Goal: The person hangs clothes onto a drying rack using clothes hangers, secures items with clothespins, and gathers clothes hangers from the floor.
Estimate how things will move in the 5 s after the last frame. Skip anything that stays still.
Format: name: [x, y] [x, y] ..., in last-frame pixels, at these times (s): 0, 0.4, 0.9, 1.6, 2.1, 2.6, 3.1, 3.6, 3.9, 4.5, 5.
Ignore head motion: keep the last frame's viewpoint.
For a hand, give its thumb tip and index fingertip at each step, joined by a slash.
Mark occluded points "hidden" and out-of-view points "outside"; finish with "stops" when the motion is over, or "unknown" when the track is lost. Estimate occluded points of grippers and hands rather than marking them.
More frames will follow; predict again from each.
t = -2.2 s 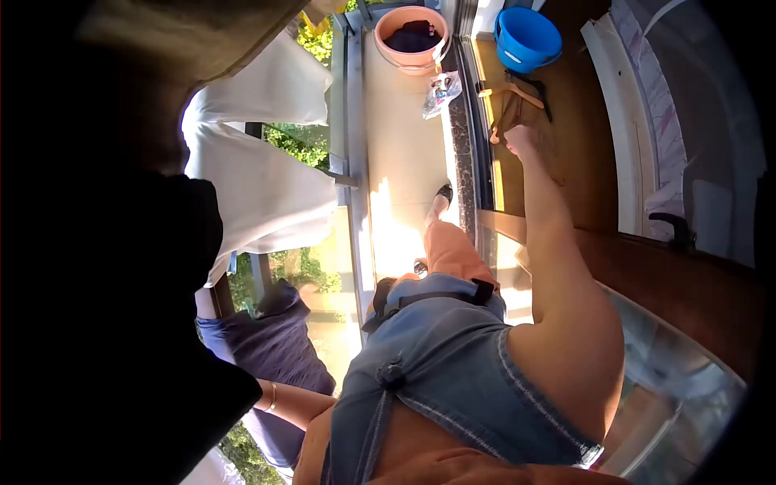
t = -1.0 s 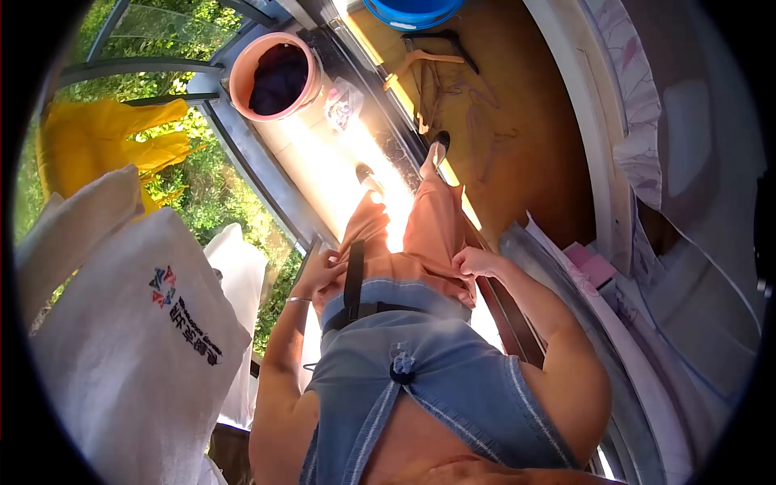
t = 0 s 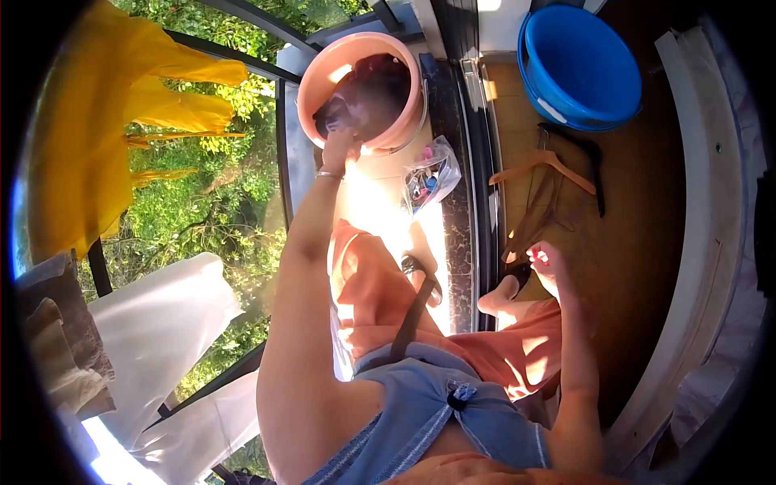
black drawstring shorts: [367, 97] [374, 98] [310, 83] [345, 95] [340, 96] [300, 107] [294, 79] [294, 82] [306, 114] [348, 124] [328, 129]
left hand: [362, 146]/[356, 135] [349, 88]/[348, 84] [196, 25]/[209, 18] [162, 45]/[171, 38] [322, 74]/[292, 56] [210, 51]/[201, 31] [161, 108]/[168, 90] [167, 94]/[175, 80] [205, 125]/[197, 125] [302, 133]/[301, 137] [307, 144]/[299, 141]
right hand: [532, 263]/[529, 257] [516, 225]/[513, 222] [387, 137]/[394, 108] [394, 20]/[381, 24] [267, 22]/[265, 37] [325, 4]/outside outside outside [386, 27]/[386, 15] [370, 103]/[381, 99] [342, 131]/[346, 132]

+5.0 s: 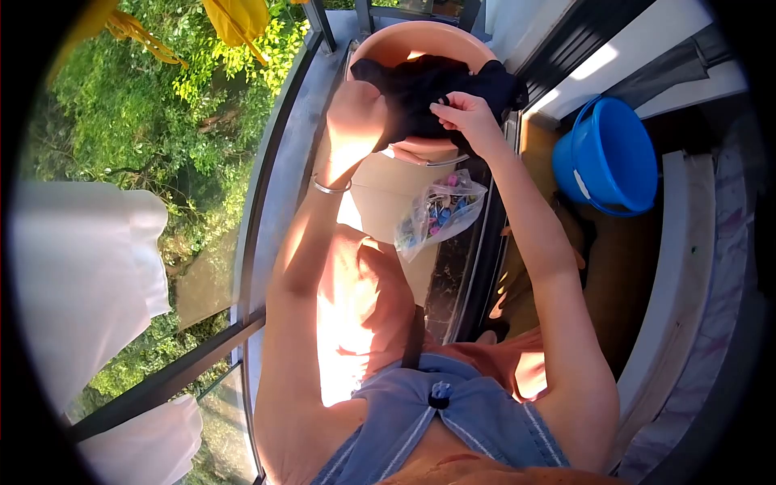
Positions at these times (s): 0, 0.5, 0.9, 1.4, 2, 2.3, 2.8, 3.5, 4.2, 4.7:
black drawstring shorts: [418, 97] [446, 92] [451, 104] [449, 102] [448, 124] [445, 122] [443, 123] [443, 126] [448, 127] [449, 130]
left hand: [382, 100]/[371, 91] [480, 104]/[473, 106] [447, 132]/[441, 141] [426, 140]/[426, 132] [431, 173]/[443, 184] [435, 202]/[432, 192] [436, 203]/[434, 189] [433, 203]/[435, 197] [428, 193]/[432, 195] [439, 206]/[445, 212]
right hand: [433, 109]/[435, 112] [498, 3]/[495, 14] [549, 28]/[546, 35] [454, 144]/[450, 132] [460, 168]/[458, 177] [434, 185]/[436, 188] [439, 186]/[448, 189] [443, 199]/[450, 196] [444, 187]/[452, 185] [449, 195]/[456, 192]

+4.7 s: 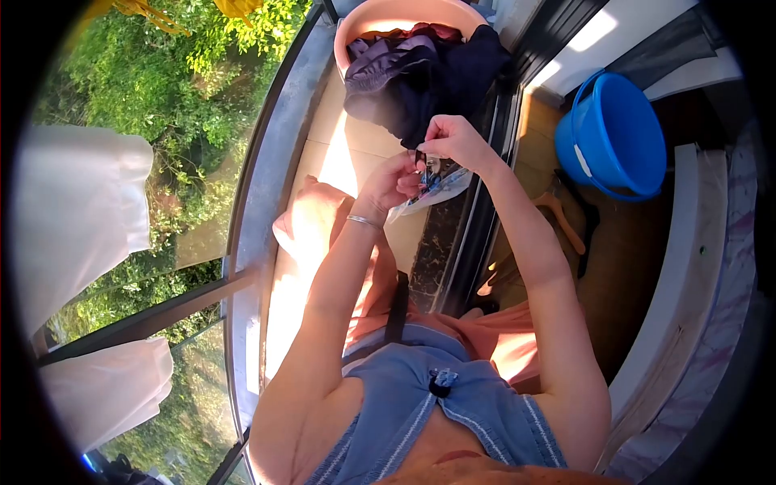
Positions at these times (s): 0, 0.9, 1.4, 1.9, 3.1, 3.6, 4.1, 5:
black drawstring shorts: [422, 82] [430, 89] [428, 88] [424, 83] [417, 62] [405, 50] [396, 42] [408, 91]
clear bag of clothespins: [438, 183] [438, 183] [438, 183] [438, 183] [438, 183] [438, 183] [438, 183] [464, 181]
left hand: [412, 158]/[417, 164] [452, 160]/[452, 170] [441, 162]/[447, 163] [423, 178]/[423, 181] outside unknown
right hand: [423, 147]/[430, 145] [459, 161]/[460, 161] [460, 159]/[463, 155] [414, 141]/[424, 148] [480, 117]/[472, 96] unknown

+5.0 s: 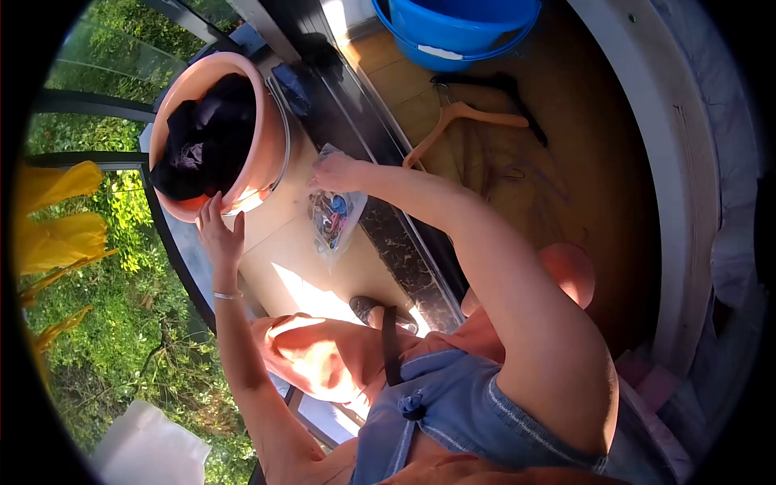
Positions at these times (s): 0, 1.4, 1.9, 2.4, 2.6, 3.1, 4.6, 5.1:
clear bag of clothespins: [335, 206] hidden hidden hidden [604, 246] [605, 240] [616, 211] [616, 211]
pink laundry bucket: [218, 137] hidden hidden [236, 188] [232, 189] [242, 185] [269, 179] [269, 179]
orange wooden hanger: [456, 110] [456, 110] [456, 110] [456, 110] [456, 110] [456, 110] [602, 81] [548, 44]

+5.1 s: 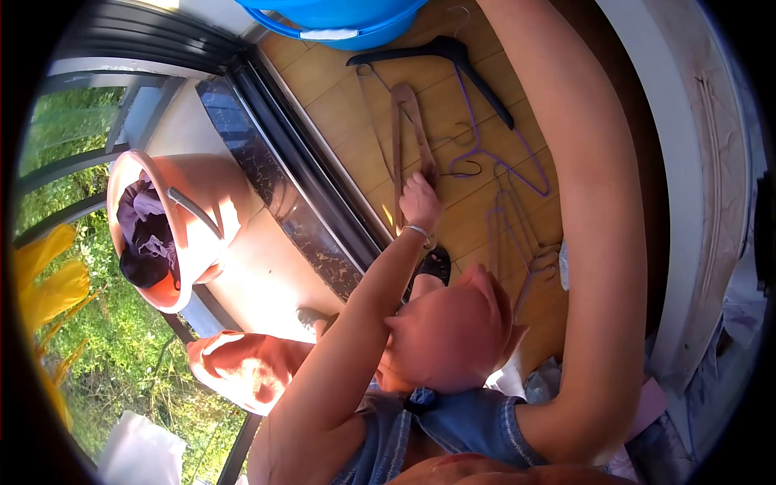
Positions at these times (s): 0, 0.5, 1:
brown wooden hanger: [411, 159] [405, 150] [332, 194]

